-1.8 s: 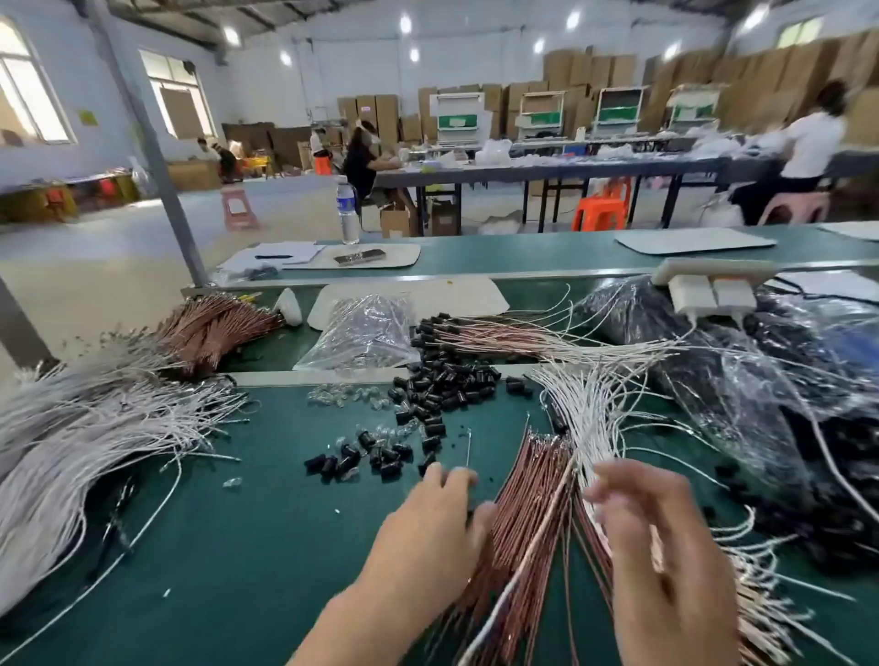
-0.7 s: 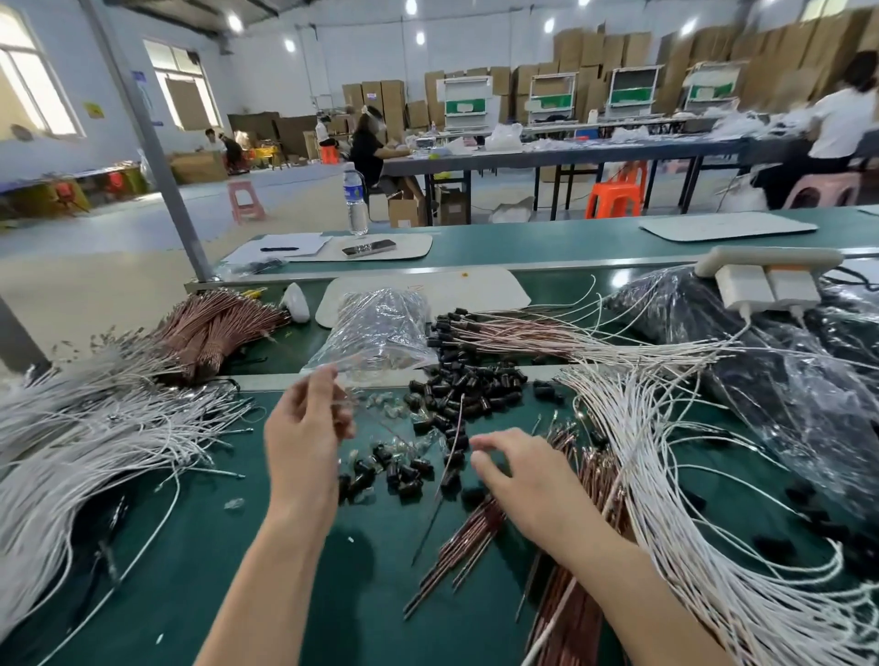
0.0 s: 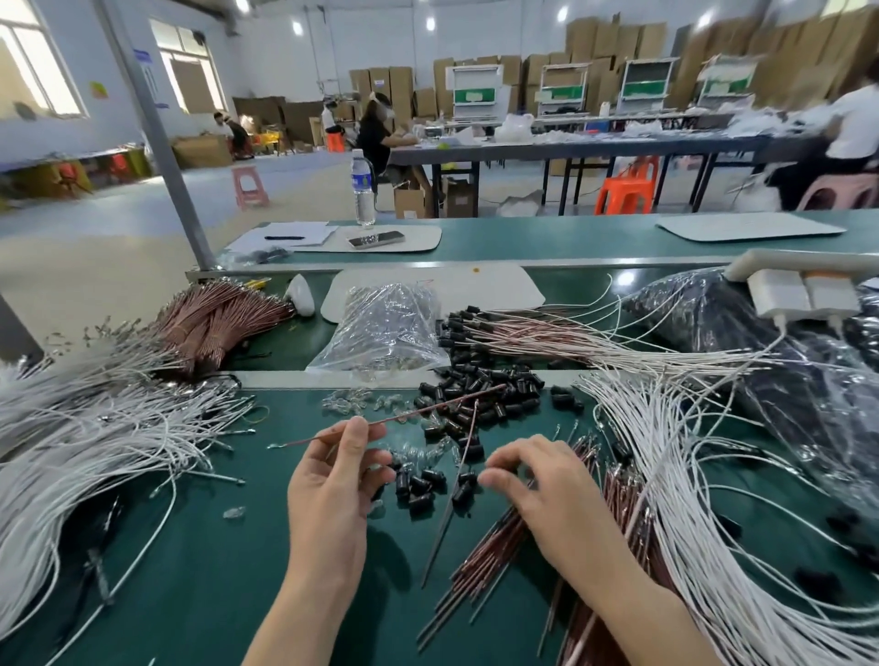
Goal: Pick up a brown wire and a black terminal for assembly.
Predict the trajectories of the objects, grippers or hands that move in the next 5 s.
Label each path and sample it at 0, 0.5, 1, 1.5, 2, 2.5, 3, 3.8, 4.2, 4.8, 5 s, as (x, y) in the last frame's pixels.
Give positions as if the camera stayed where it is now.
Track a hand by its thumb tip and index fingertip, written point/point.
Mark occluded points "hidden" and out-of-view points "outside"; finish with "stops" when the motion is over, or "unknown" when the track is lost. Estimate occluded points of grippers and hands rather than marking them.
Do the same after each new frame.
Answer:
brown wire: (387, 419) (422, 436) (435, 440) (441, 445) (441, 436) (473, 455) (505, 442) (723, 417) (747, 422) (769, 417) (756, 403)
black terminal: (489, 470) (567, 413) (567, 419) (566, 422) (558, 430) (507, 448) (507, 443) (713, 414) (722, 419) (736, 412) (729, 405)
white wire: hidden hidden hidden hidden hidden hidden hidden hidden hidden (650, 453) (622, 420)
left hand: (357, 425)/(362, 425) (405, 436)/(399, 448) (417, 441)/(410, 451) (426, 449)/(425, 457) (430, 456)/(426, 453) (461, 475)/(455, 471) (461, 474)/(459, 461) (628, 441)/(600, 460) (644, 446)/(625, 464) (624, 408)/(622, 441) (594, 326)/(594, 361)
right hand: (477, 473)/(483, 473) (579, 410)/(557, 397) (580, 407)/(556, 413) (582, 408)/(550, 419) (577, 419)/(550, 432) (513, 444)/(497, 440) (513, 451)/(496, 427) (718, 409)/(715, 390) (722, 413)/(717, 393) (737, 408)/(729, 385) (731, 405)/(720, 379)

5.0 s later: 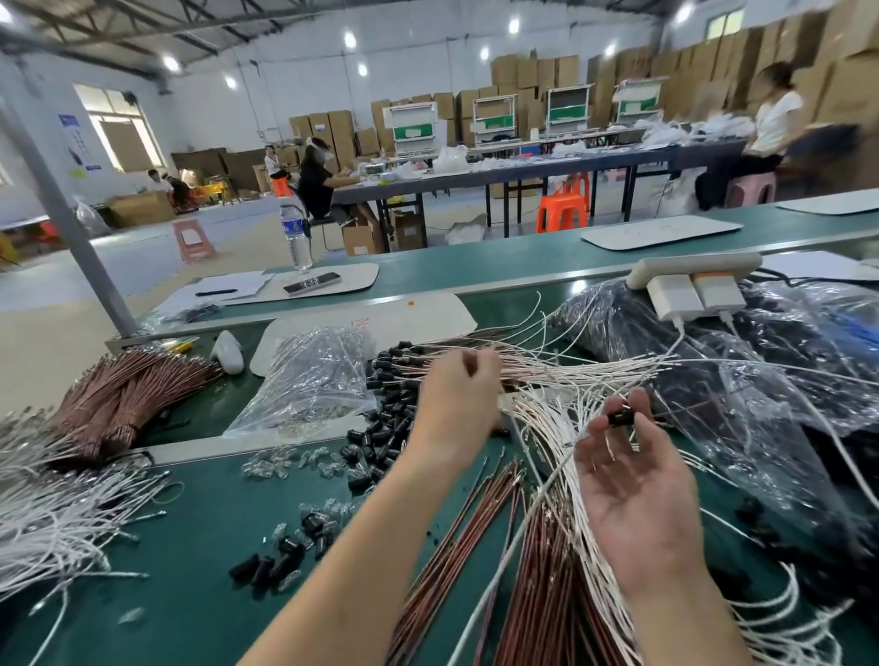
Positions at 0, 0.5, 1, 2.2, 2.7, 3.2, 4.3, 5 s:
brown wire: (646, 412) (581, 416) (557, 425) (526, 424) (520, 441) (511, 445) (510, 438) (466, 455)
black terminal: (621, 417) (557, 424) (531, 437) (490, 448) (490, 451) (486, 453) (478, 459) (459, 463)
white wire: (529, 446) (338, 490) (325, 525) (326, 527) (315, 530) (335, 527) (390, 499) (447, 471)
left hand: (492, 355)/(496, 390) (247, 467)/(264, 485) (389, 484)/(392, 472) (382, 503)/(394, 499) (387, 508)/(393, 499) (385, 508)/(393, 505) (391, 518)/(399, 509) (388, 524)/(398, 504)
right hand: (624, 418)/(613, 392) (562, 422)/(546, 395) (531, 437)/(522, 411) (492, 455)/(480, 425) (493, 457)/(482, 437) (491, 460)/(481, 438) (485, 466)/(471, 445) (463, 474)/(451, 449)

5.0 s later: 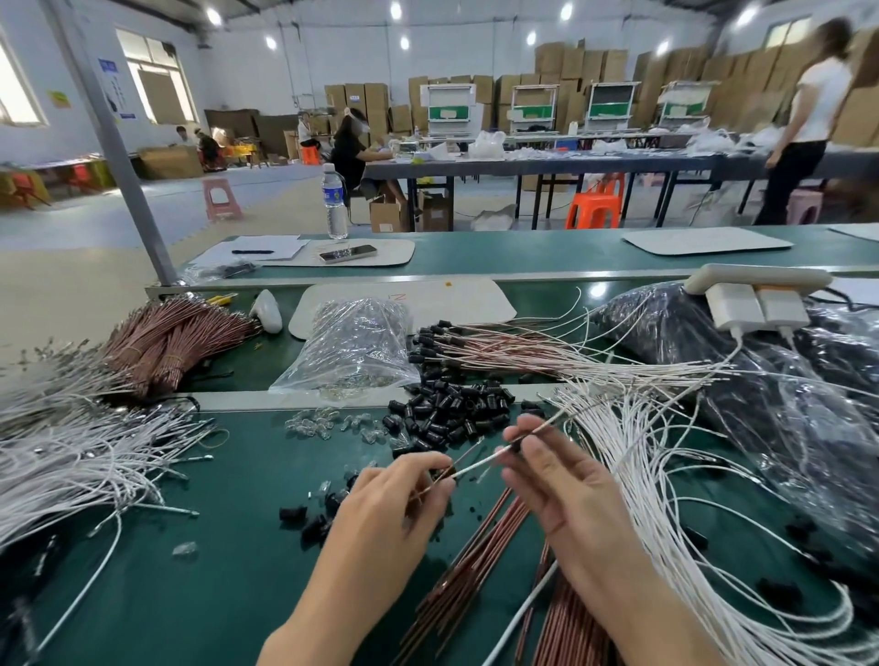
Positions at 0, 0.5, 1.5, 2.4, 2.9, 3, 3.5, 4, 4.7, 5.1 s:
brown wire: (529, 435) (547, 427) (572, 428) (574, 430) (571, 432) (572, 431) (592, 440) (595, 450) (609, 458) (609, 464)
black terminal: (519, 442) (534, 437) (531, 448) (530, 450) (527, 451) (526, 451) (523, 459) (525, 458) (545, 449) (548, 450)
white wire: (508, 448) (547, 429) (572, 420) (574, 423) (571, 423) (571, 423) (579, 436) (581, 439) (595, 442) (599, 446)
left hand: (451, 491)/(456, 474) (454, 485)/(459, 476) (466, 478)/(473, 491) (466, 486)/(474, 488) (473, 497)/(479, 498) (471, 494)/(478, 497) (471, 492)/(476, 494) (470, 487)/(478, 484) (343, 437)/(354, 430) (395, 423)/(398, 413)
right hand: (523, 453)/(512, 428) (541, 447)/(528, 419) (508, 463)/(511, 419) (500, 461)/(510, 422) (498, 461)/(509, 422) (495, 465)/(507, 421) (484, 477)/(492, 430) (482, 472)/(473, 464) (508, 455)/(491, 455) (511, 455)/(497, 456)

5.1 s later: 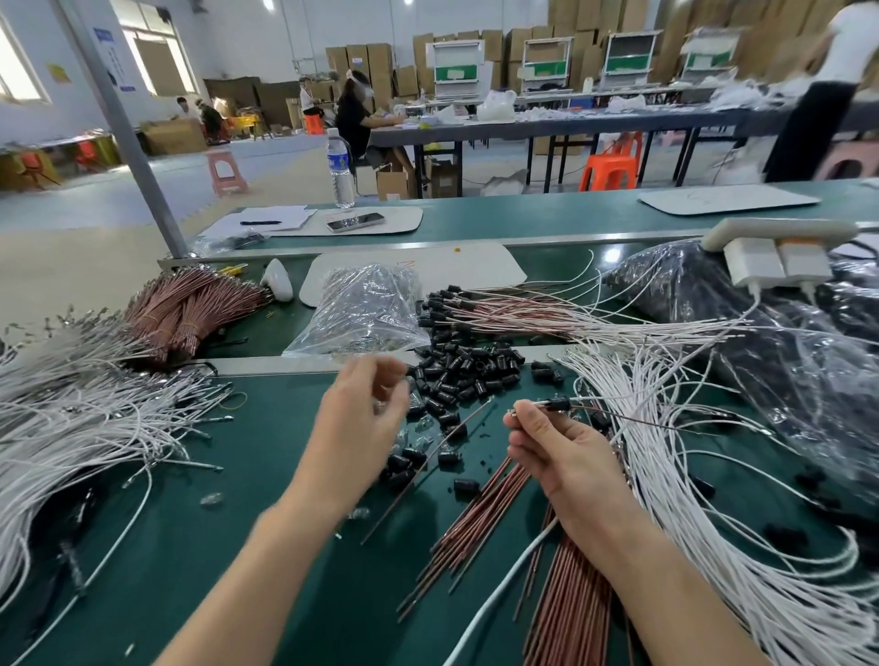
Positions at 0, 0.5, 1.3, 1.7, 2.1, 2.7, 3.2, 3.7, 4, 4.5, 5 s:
brown wire: (618, 417) (603, 419) (595, 423) (591, 417) (597, 415) (601, 422) (585, 414) (580, 409) (581, 412) (563, 427) (556, 428)
black terminal: (558, 405) (551, 406) (552, 409) (548, 408) (546, 411) (549, 416) (525, 405) (493, 420) (488, 429) (461, 432) (446, 432)
white wire: (608, 400) (600, 403) (597, 406) (594, 402) (595, 403) (598, 409) (578, 395) (573, 393) (574, 395) (563, 426) (552, 427)
small clear plastic insert: hidden (496, 416) (494, 416) (494, 422) (495, 433) (492, 427) (475, 417) (478, 426) hidden hidden hidden
left hand: (406, 382)/(409, 373) (493, 422)/(490, 413) (487, 423)/(491, 419) (486, 424)/(491, 423) (486, 430)/(492, 427) (490, 442)/(493, 421) (477, 430)/(480, 417) (479, 438)/(484, 420) (481, 442)/(485, 423) (488, 433)/(480, 435) (463, 432)/(456, 442)
right hand: (520, 410)/(507, 411) (516, 412)/(501, 418) (515, 412)/(502, 417) (511, 413)/(495, 421) (503, 421)/(493, 424) (501, 421)/(493, 428) (518, 405)/(488, 405) (506, 416)/(483, 412) (503, 420)/(478, 417) (499, 428)/(489, 426) (490, 432)/(480, 434)

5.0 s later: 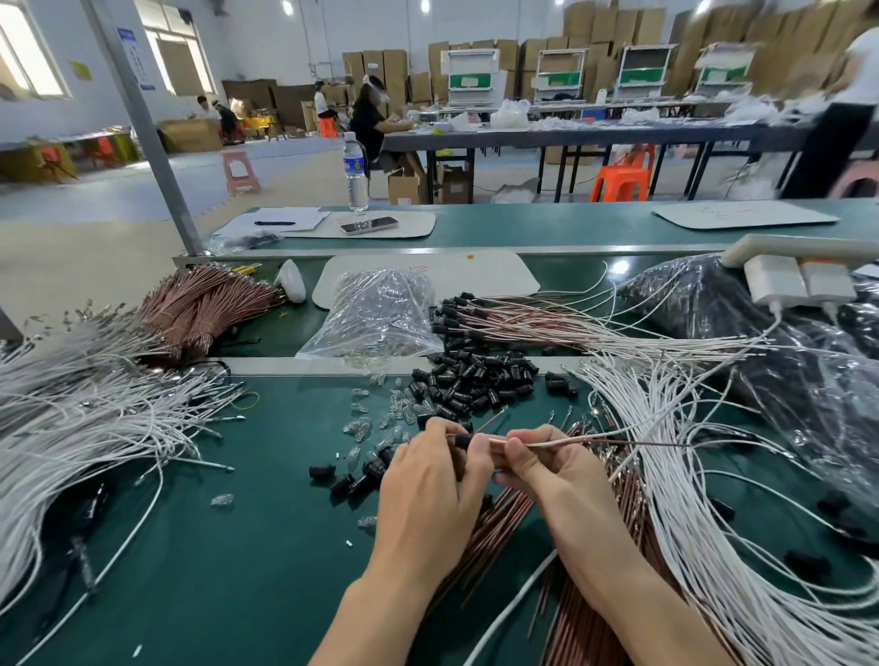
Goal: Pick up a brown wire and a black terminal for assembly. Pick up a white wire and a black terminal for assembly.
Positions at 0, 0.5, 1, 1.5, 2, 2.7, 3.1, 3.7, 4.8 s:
brown wire: (574, 441) (565, 445) (461, 355) (571, 316) hidden hidden hidden hidden hidden
black terminal: (461, 441) (457, 443) (317, 338) (451, 302) hidden hidden hidden hidden hidden
white wire: (570, 439) (568, 442) (458, 352) (571, 313) hidden hidden hidden hidden hidden
brown wire: hidden hidden hidden hidden hidden (526, 438) (450, 422) (400, 382) (419, 397)
black terminal: hidden hidden hidden hidden hidden hidden hidden (544, 379) (522, 404)
left hand: (480, 441)/(470, 450) (476, 441)/(471, 477) (338, 344)/(356, 333) (462, 294)/(456, 297) (557, 460)/(537, 465) (526, 425)/(515, 443) (448, 349)/(453, 375) (371, 382)/(376, 378) (405, 394)/(411, 391)
right hand: (506, 443)/(495, 443) (511, 444)/(493, 445) (575, 377)/(549, 365) (608, 337)/(592, 335) (652, 360)/(640, 350) (604, 386)/(598, 382) (513, 391)/(508, 377) (545, 388)/(532, 363) (532, 414)/(511, 384)

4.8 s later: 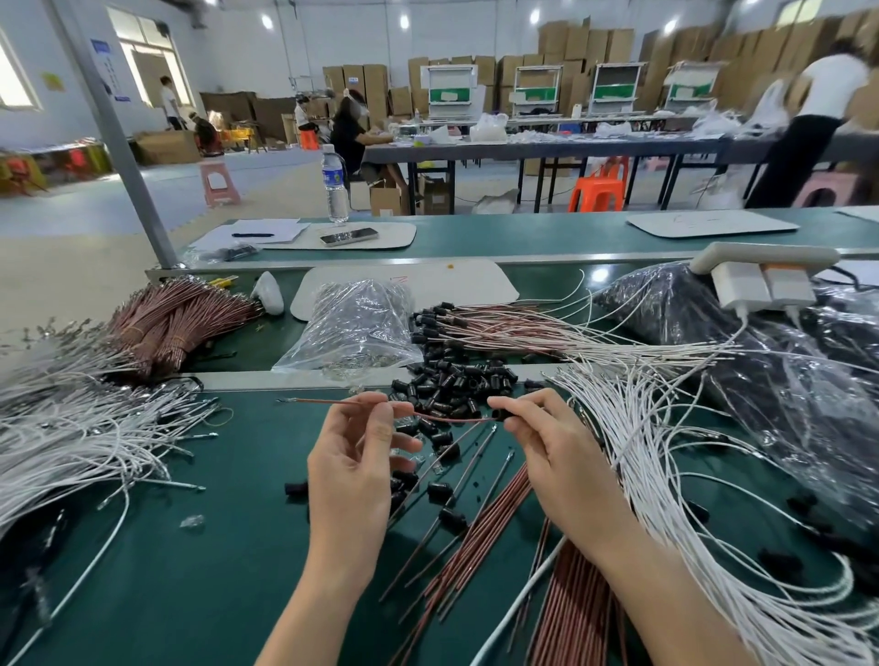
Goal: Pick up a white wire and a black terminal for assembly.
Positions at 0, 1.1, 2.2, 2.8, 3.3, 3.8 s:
brown wire: (396, 409) (347, 424) (341, 441) (368, 446) stops
black terminal: (500, 413) (476, 432) (474, 424) (468, 434) (461, 430) (467, 438)
left hand: (381, 406)/(387, 403) (437, 424)/(448, 429) (424, 414)/(436, 422) (456, 426)/(461, 431) (445, 429)/(451, 423) (456, 435)/(461, 429)
right hand: (510, 423)/(489, 394) (477, 446)/(464, 414) (484, 433)/(479, 405) (471, 439)/(477, 396) (477, 440)/(464, 427) (477, 442)/(468, 437)

